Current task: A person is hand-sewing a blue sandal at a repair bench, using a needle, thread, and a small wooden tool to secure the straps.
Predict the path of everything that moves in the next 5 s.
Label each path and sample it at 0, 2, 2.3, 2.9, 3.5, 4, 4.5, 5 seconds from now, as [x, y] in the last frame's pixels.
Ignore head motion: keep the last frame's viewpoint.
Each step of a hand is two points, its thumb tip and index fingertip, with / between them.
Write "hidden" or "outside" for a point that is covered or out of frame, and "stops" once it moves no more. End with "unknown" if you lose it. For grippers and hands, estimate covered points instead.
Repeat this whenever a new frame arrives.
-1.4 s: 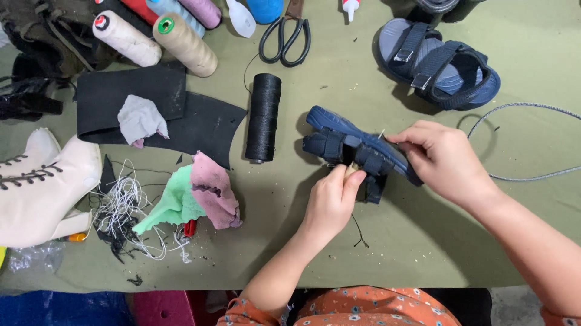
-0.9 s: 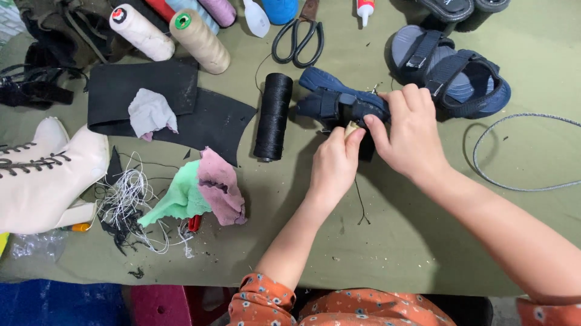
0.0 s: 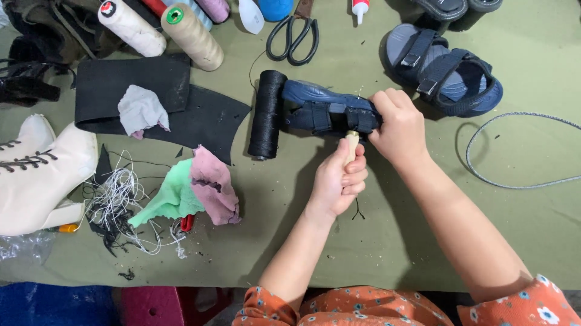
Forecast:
blue strap sandal: [334, 109] [314, 107] [310, 105] [312, 105] [310, 103] [307, 104] [314, 91] [354, 135]
wooden-handled awl: [350, 145] [333, 143] [322, 142] [328, 141] [327, 149] [323, 149] [330, 158] [341, 185]
left hand: [344, 140]/[359, 152] [331, 146]/[340, 157] [332, 149]/[321, 155] [329, 143]/[331, 155] [322, 149]/[330, 159] [320, 152]/[327, 161] [330, 162]/[340, 175] [348, 197]/[335, 200]
right hand: [380, 119]/[372, 107] [357, 121]/[353, 107] [357, 118]/[351, 105] [360, 118]/[344, 96] [356, 121]/[344, 100] [350, 122]/[338, 95] [358, 107]/[345, 78] [390, 133]/[380, 125]

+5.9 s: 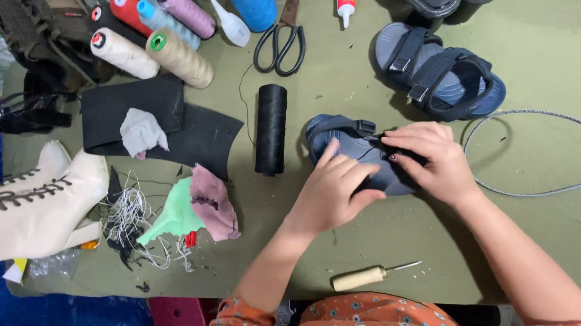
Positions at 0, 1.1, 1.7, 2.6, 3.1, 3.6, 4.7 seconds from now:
blue strap sandal: [368, 152] [374, 162] [375, 159] [374, 160] [374, 162] [377, 163] [371, 167]
length of black thread: [368, 152] [375, 161] [380, 164] [378, 171] [379, 169] [377, 165] [367, 155]
left hand: [380, 191]/[373, 168] [376, 146]/[377, 148] [387, 154]/[387, 159] [381, 151]/[383, 151] [382, 153]/[384, 156] [384, 155]/[382, 157] [330, 149]/[342, 160]
right hand: [394, 153]/[385, 141] [393, 150]/[394, 146] [394, 146]/[394, 144] [392, 156]/[394, 153] [393, 151]/[395, 150] [392, 157]/[392, 147] [427, 123]/[411, 121]

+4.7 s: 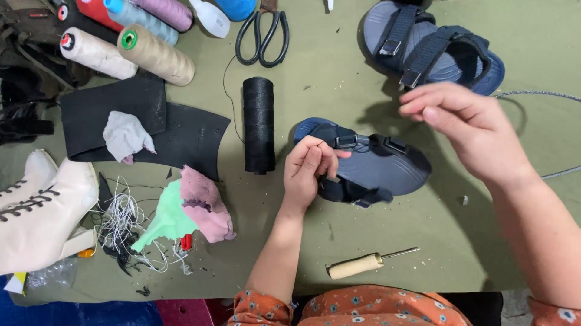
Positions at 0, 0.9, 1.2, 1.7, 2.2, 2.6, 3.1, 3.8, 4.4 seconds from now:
blue strap sandal: [365, 163] [338, 182] [316, 202] [333, 211] [350, 222] [349, 223] [346, 229] [356, 237] [355, 244]
length of black thread: [363, 143] [369, 177] [346, 227] [359, 217] [393, 231] [404, 240] [386, 236] [397, 275] [392, 275]
left hand: [320, 146]/[334, 157] [280, 154]/[294, 154] [287, 149]/[295, 140] [353, 159]/[329, 129] [349, 176]/[347, 160] [339, 177]/[338, 163] [342, 184]/[341, 165] [354, 192]/[348, 178] [343, 195]/[340, 182]
right hand: [423, 113]/[406, 112] [378, 185]/[364, 192] [348, 213]/[346, 224] [375, 212]/[384, 224] [456, 234]/[453, 239] [518, 280]/[518, 295] [442, 249]/[437, 250] [430, 255]/[442, 272] [457, 304]/[466, 314]

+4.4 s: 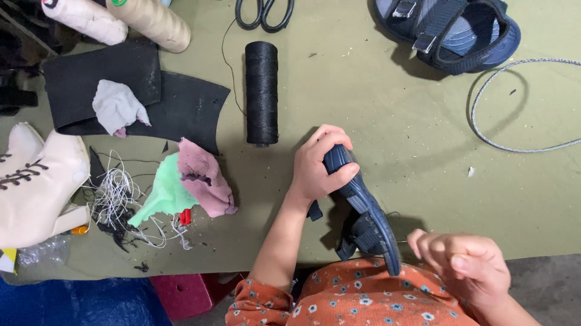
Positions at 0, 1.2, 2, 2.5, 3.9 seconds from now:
blue strap sandal: [361, 213] [354, 209] [394, 183] [408, 181] [368, 138]
length of black thread: [401, 241] [435, 257] [492, 161] stops
left hand: [350, 164]/[348, 151] [336, 157]/[333, 146] [338, 125]/[335, 97] [403, 181]/[411, 173] [324, 159]/[322, 175]
right hand: [466, 266]/[473, 277] [529, 296]/[535, 298] [418, 220]/[447, 156] [426, 202]/[442, 165] [390, 192]/[392, 179]

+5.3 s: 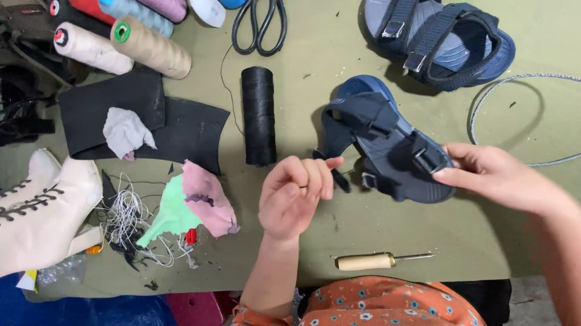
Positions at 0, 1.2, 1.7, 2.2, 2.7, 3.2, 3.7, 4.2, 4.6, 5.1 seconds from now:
blue strap sandal: [389, 143] [439, 150] [439, 150] [412, 154] [411, 160] [409, 163] [408, 163] [408, 160] [408, 161] [392, 174]
length of black thread: [352, 163] outside outside outside outside outside outside outside outside outside
black thread spool: [259, 116] [227, 112] [264, 119] stops
left hand: [300, 181]/[300, 195] [297, 317]/outside unknown

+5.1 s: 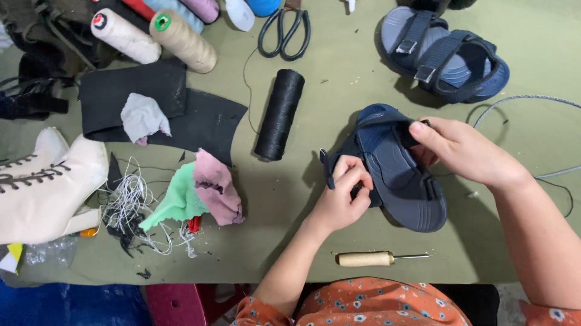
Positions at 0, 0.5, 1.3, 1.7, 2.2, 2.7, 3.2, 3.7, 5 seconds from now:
blue strap sandal: [398, 168] [354, 171] [347, 171] [344, 170] [345, 171] [350, 173] [359, 170] [381, 173] [391, 163]
length of black thread: [560, 188] [458, 180] [458, 180] [458, 180] [458, 180] [448, 190] [447, 190] [425, 189] [489, 207]
left hand: [362, 187]/[369, 187] [347, 193]/[358, 167] [334, 193]/[332, 175] [336, 190]/[332, 173] [335, 188]/[332, 173] [345, 184]/[337, 165] [349, 186]/[345, 167] [356, 176]/[364, 151] [368, 270]/[361, 240]
right hand: [412, 127]/[423, 155] [366, 214]/[387, 164] [342, 211]/[350, 167] [339, 192]/[350, 141] [357, 217]/[352, 182] [373, 202]/[380, 219] [380, 195]/[404, 213] [445, 193]/[438, 186] [418, 191]/[412, 178]

